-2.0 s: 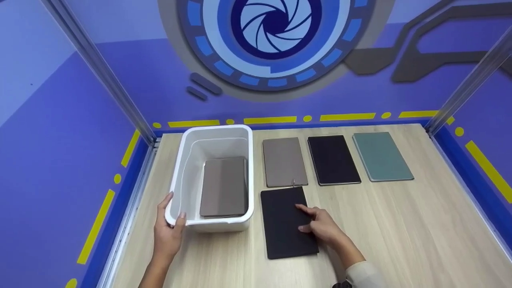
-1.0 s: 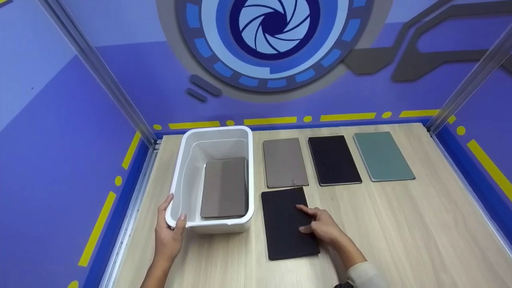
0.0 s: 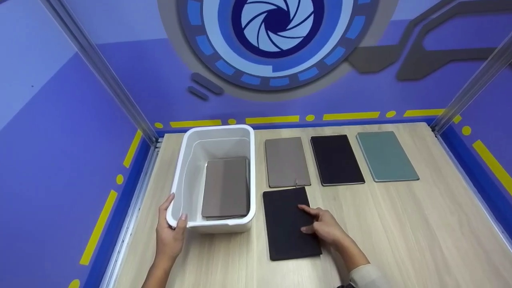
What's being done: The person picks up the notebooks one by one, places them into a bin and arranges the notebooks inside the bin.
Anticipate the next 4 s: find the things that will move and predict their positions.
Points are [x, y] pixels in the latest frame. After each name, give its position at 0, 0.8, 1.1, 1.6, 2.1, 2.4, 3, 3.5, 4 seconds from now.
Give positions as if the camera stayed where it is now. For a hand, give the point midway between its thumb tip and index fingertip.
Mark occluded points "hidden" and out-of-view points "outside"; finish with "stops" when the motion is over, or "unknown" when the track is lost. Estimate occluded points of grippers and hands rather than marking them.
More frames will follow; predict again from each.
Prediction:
black notebook: [291, 222] [292, 223] [291, 223] [293, 223] [305, 222] [310, 221] [311, 212] [311, 200] [303, 190]
right hand: [304, 220] [304, 220] [304, 219] [307, 217] [319, 215] [324, 214] [326, 207] [328, 196] [321, 186]

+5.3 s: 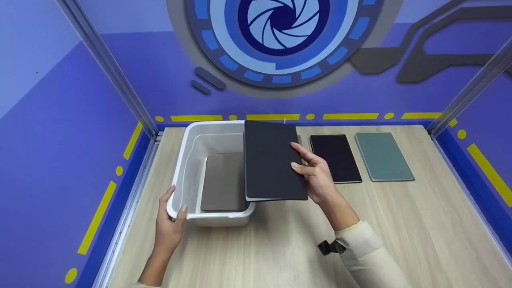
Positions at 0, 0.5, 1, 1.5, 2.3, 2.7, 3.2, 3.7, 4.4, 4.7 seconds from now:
black notebook: [274, 160] [228, 157] [225, 186] stops
right hand: [293, 156] [251, 154] [256, 160] [300, 160] [360, 191] [359, 203] [372, 198] [388, 188] [403, 171] [404, 170]

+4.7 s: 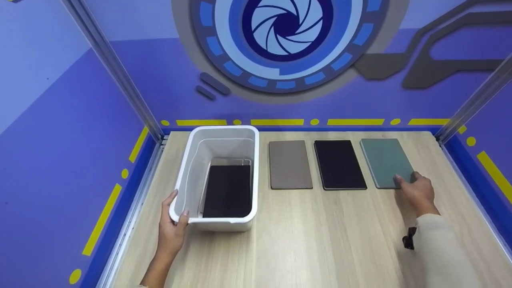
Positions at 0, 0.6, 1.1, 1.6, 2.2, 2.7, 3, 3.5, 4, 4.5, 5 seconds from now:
green notebook: [389, 163] [390, 163] [393, 167] [393, 174] [393, 183] [393, 190] [391, 193] [391, 193] [391, 194] [390, 195] [391, 198]
right hand: [410, 177] [403, 179] [404, 183] [405, 189] [406, 200] [403, 208] [402, 212] [403, 212] [405, 212] [407, 209] [411, 207]

